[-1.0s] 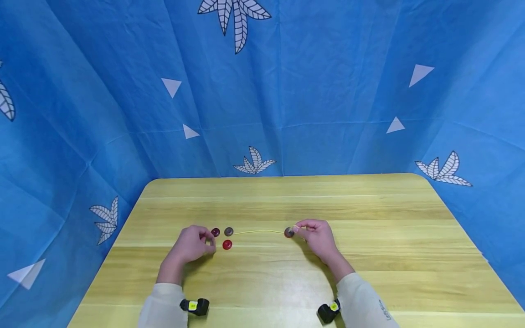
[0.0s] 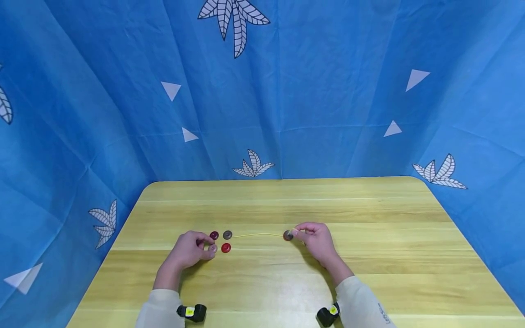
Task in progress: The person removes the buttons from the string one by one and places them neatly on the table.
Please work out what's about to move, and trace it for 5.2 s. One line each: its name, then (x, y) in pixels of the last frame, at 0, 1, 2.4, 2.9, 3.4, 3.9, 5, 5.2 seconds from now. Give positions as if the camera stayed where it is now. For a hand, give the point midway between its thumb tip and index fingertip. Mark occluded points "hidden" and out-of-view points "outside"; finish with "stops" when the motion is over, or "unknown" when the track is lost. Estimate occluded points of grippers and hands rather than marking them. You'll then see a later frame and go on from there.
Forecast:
gray-brown button: (288, 235) (288, 235) (288, 235) (288, 235) (288, 235) (288, 235) (278, 231) (278, 231)
thin yellow string: (261, 234) (262, 235) (279, 235) (279, 235) (281, 236) (279, 234) (269, 229) (269, 229)
left hand: (218, 248) (231, 223) (279, 231) (280, 232) (280, 236) (277, 234) (279, 230) (281, 229)

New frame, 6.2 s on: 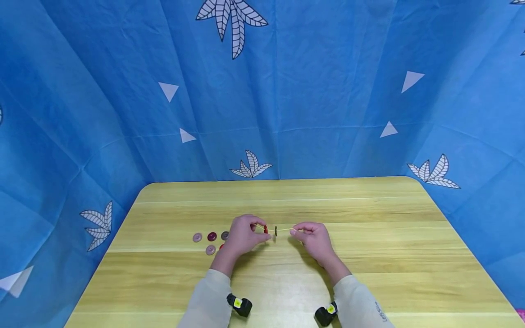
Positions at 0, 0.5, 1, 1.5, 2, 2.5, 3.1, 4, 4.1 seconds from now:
red button: (266, 229) (254, 226) (243, 226) (235, 226) (227, 227) (218, 230) (204, 236) (196, 247) (197, 247)
thin yellow string: (270, 230) (265, 230) (261, 230) (261, 231) (259, 232) stops
left hand: (270, 229) (259, 227) (248, 227) (241, 227) (232, 228) (225, 230) (210, 236) (203, 246) (203, 247)

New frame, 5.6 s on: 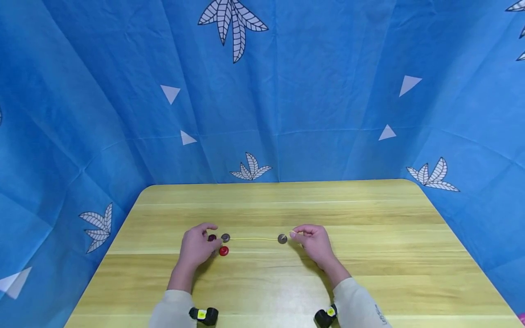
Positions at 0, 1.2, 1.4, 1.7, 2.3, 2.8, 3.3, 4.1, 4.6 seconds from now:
gray-brown button: (282, 239) (282, 239) (282, 239) (282, 239) (282, 239) (280, 236) (275, 234) (272, 231) (266, 231)
thin yellow string: (258, 239) (274, 238) (274, 238) (276, 239) (277, 238) (274, 233) (279, 230) (267, 232) (272, 231)
left hand: (223, 233) (275, 234) (278, 234) (277, 239) (277, 239) (275, 234) (272, 230) (276, 233) (270, 233)

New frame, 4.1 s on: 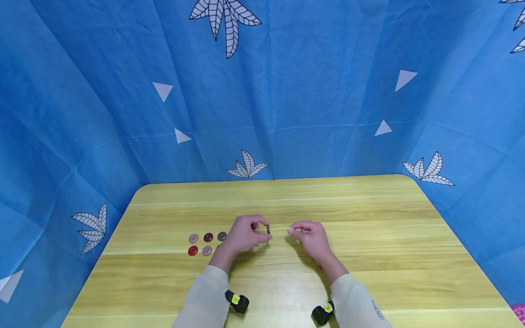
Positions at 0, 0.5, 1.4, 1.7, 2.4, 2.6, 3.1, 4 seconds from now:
gray-brown button: (268, 229) (263, 229) (246, 227) (240, 226) (228, 225) (225, 225) (216, 226) (212, 244)
left hand: (272, 230) (267, 230) (251, 228) (245, 227) (233, 226) (230, 225) (222, 226) (217, 246)

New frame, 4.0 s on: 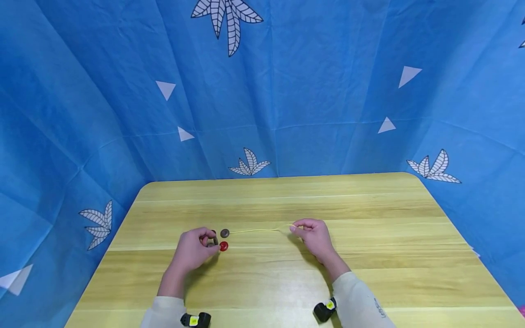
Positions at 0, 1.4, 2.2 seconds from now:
gray-brown button: (215, 241) (222, 260) (222, 260)
left hand: (220, 242) (228, 260) (225, 247)

